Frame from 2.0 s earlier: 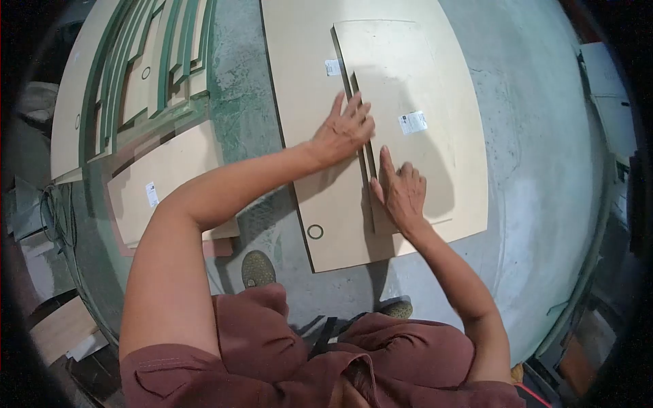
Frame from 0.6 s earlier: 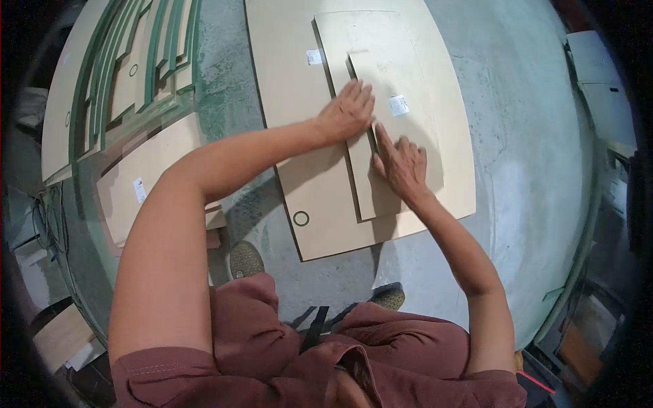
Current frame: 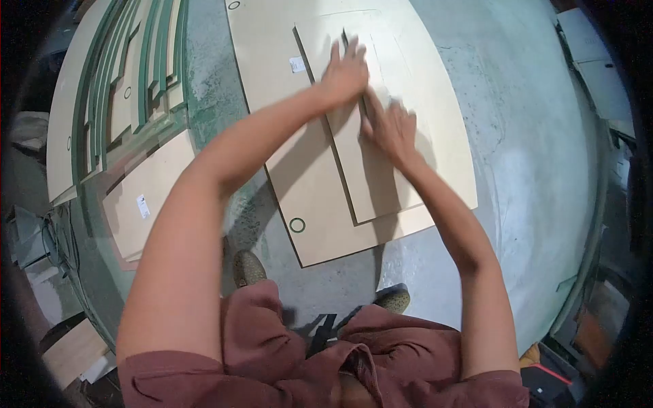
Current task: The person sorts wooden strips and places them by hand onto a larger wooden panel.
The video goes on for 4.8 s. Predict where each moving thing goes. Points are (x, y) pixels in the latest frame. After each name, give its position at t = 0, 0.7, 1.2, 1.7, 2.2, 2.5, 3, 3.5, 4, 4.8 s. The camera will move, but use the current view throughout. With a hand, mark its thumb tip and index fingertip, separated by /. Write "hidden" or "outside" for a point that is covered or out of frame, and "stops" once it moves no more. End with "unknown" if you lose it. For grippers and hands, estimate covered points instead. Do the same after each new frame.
narrow wooden strip: (373, 90) (399, 91) (397, 75) (413, 173) (409, 53) (411, 52) (408, 171) (388, 83) (398, 77) (368, 76)
left hand: (359, 77)/(358, 61) (386, 86)/(387, 66) (380, 61)/(384, 47) (398, 178)/(411, 157) (389, 34)/(392, 23) (395, 36)/(395, 25) (387, 181)/(408, 157) (379, 96)/(382, 72) (384, 78)/(385, 58) (352, 82)/(361, 63)
right hand: (368, 120)/(369, 90) (400, 124)/(398, 93) (390, 100)/(395, 71) (427, 210)/(424, 183) (407, 65)/(406, 42) (406, 67)/(407, 45) (412, 210)/(414, 182) (390, 116)/(388, 89) (387, 101)/(393, 76) (372, 105)/(369, 73)

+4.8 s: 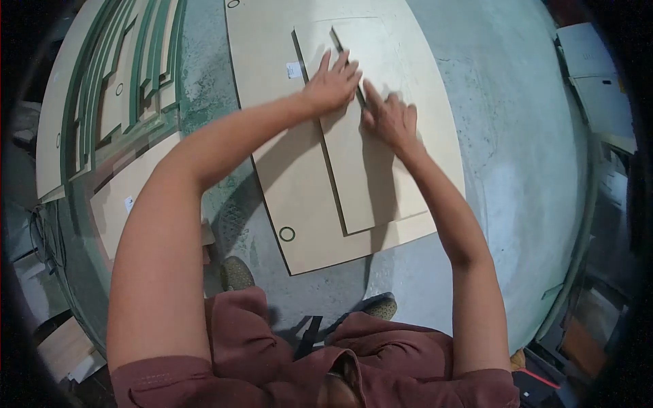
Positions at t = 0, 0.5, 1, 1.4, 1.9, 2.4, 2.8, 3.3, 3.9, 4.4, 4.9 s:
narrow wooden strip: (365, 87) (385, 75) (355, 191) (340, 80) (368, 80) (349, 190) (326, 84) (348, 69) (293, 160) (232, 176) (232, 179)
left hand: (349, 92)/(359, 72) (371, 81)/(373, 69) (334, 228)/(350, 196) (332, 88)/(335, 68) (354, 92)/(355, 73) (327, 234)/(342, 197) (315, 94)/(319, 72) (334, 88)/(337, 69) (143, 215)/(140, 204) (178, 225)/(196, 224) (176, 226)/(197, 226)
right hand: (367, 116)/(367, 84) (368, 101)/(381, 72) (362, 238)/(358, 203) (335, 110)/(339, 76) (351, 112)/(363, 81) (353, 239)/(349, 206) (325, 117)/(326, 81) (320, 103)/(341, 95) (312, 212)/(299, 178) (246, 213)/(226, 185) (163, 146)/(178, 135)

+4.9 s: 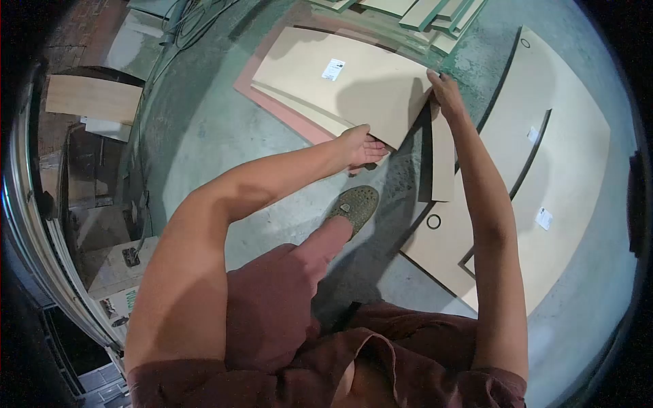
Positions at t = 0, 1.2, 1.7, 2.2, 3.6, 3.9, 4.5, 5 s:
narrow wooden strip: (442, 148) (442, 148) (442, 148) (442, 148) (442, 148) (442, 148) (474, 200) (495, 253)
small labeled wooden panel: (344, 82) (428, 189) (531, 229) (539, 222) (543, 211) stops
left hand: (370, 124)/(378, 142) (380, 122)/(397, 133) (536, 151)/(529, 161) (543, 168)/(526, 178) (539, 138)/(517, 137) (438, 138)/(426, 142) (475, 217)/(467, 224) (497, 255)/(482, 260)
right hand: (426, 70)/(433, 75) (480, 298)/(471, 293) (512, 317)/(506, 311) (509, 309)/(504, 306) (534, 310)/(535, 310) (462, 212)/(489, 188) (456, 261)/(483, 231) (465, 284)/(495, 266)

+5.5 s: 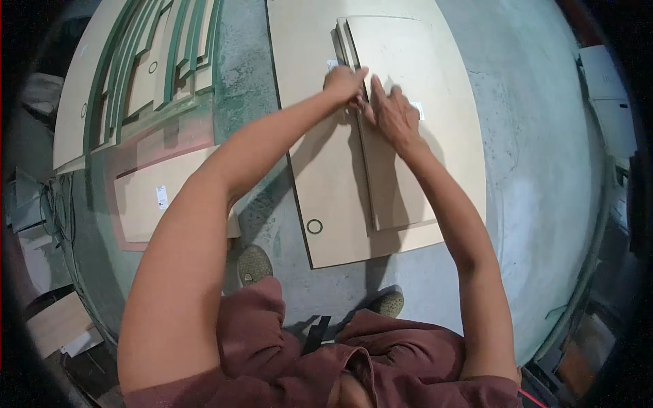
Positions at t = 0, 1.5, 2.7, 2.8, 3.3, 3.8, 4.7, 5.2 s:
narrow wooden strip: (364, 76) (402, 50) (427, 68) (430, 53) (440, 156) (443, 103) (492, 132) (270, 144)
left hand: (367, 68)/(361, 91) (400, 37)/(383, 33) (426, 80)/(423, 56) (426, 61)/(424, 39) (427, 185)/(438, 151) (438, 132)/(444, 97) (337, 82)/(321, 50) (182, 218)/(191, 228)
right hand: (367, 110)/(377, 79) (398, 68)/(404, 44) (426, 92)/(431, 69) (424, 74)/(430, 53) (437, 195)/(445, 167) (443, 135)/(446, 108) (487, 156)/(499, 134) (303, 187)/(280, 165)

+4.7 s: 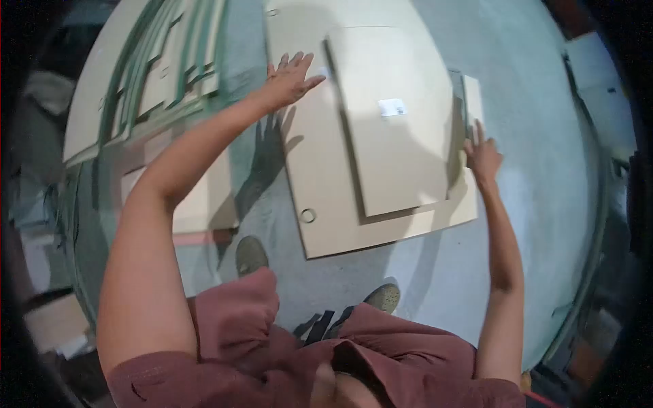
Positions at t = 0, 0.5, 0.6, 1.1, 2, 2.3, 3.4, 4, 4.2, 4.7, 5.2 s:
narrow wooden strip: (473, 120) (269, 136) (263, 143) (272, 148) (272, 148) (272, 148) (272, 148) (272, 148) (272, 148) (272, 146) (289, 138)
small labeled wooden panel: (179, 196) (179, 196) (163, 207) (161, 206) (183, 220) (267, 197) (397, 137) (396, 114) stops
left hand: (325, 80)/(312, 54) (186, 206)/(194, 218) (199, 218)/(209, 225) (198, 220)/(213, 221) (156, 241)/(180, 233) (194, 209)/(220, 212) (352, 110)/(348, 125) (352, 85)/(346, 101) (351, 83)/(345, 98) (262, 138)/(266, 149) (295, 154)/(301, 163)
right hand: (471, 143)/(479, 121) (297, 173)/(276, 152) (290, 176)/(270, 157) (210, 158)/(210, 140) (206, 182)/(234, 176) (358, 194)/(373, 207) (455, 211)/(456, 214) (455, 187)/(453, 194) (454, 185)/(452, 191) (304, 183)/(307, 148) (309, 191)/(303, 149)

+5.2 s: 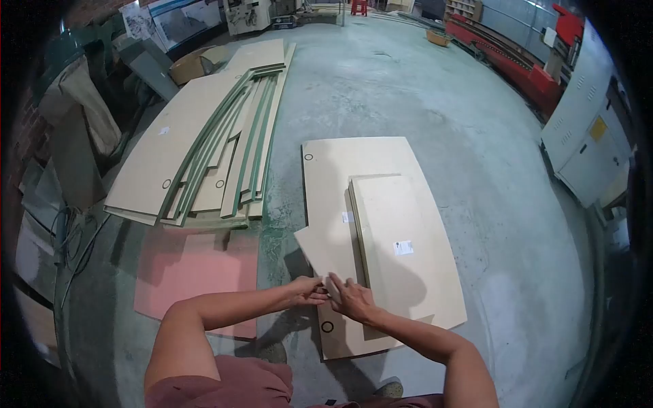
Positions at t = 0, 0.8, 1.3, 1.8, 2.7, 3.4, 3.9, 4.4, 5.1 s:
narrow wooden strip: (318, 265) (392, 302) (382, 282) (373, 240) (383, 225) (390, 260) (389, 192) (408, 291) (407, 293)
left hand: (323, 277)/(326, 285) (391, 315)/(384, 329) (386, 291)/(375, 308) (375, 247)/(363, 265) (377, 235)/(370, 215) (387, 274)/(388, 253) (389, 193)/(388, 183) (393, 299)/(404, 283) (398, 301)/(407, 286)
right hand: (334, 303)/(333, 273) (390, 344)/(396, 313) (385, 324)/(389, 292) (375, 279)/(378, 250) (381, 263)/(386, 234) (394, 297)/(396, 272) (388, 216)/(392, 197) (407, 328)/(411, 301) (410, 326)/(411, 304)

